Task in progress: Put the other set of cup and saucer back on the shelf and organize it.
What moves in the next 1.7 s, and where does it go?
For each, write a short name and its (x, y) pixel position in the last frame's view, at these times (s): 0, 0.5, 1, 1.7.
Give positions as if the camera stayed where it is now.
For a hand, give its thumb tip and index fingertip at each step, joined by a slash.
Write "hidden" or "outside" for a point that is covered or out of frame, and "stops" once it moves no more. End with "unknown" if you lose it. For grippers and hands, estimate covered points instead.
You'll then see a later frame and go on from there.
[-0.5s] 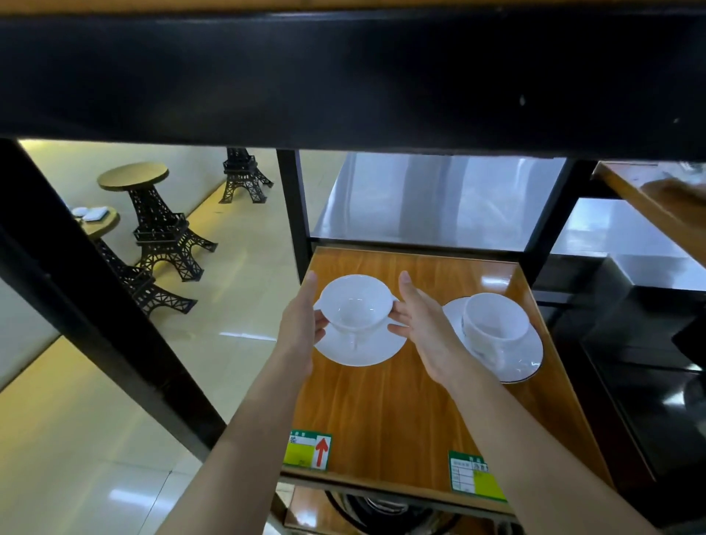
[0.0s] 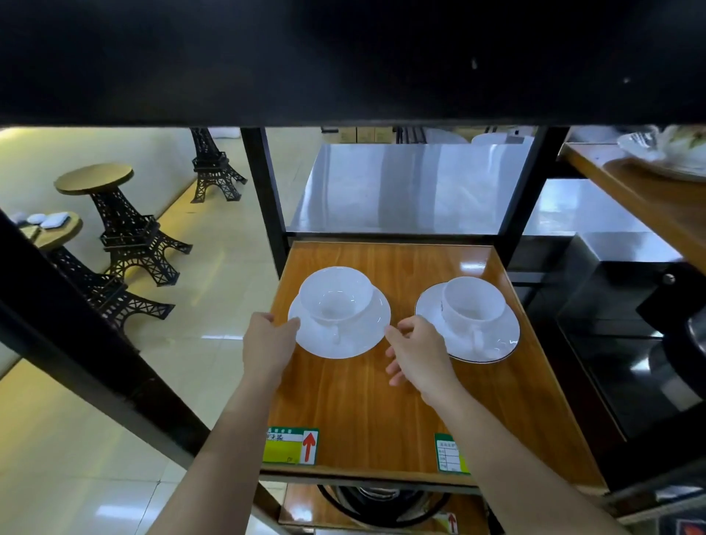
left hand: (299, 315)/(278, 318) (304, 333)/(292, 321) stops
right hand: (386, 320)/(394, 318) (376, 332)/(379, 324) (380, 336)/(381, 330) (380, 336)/(383, 333)

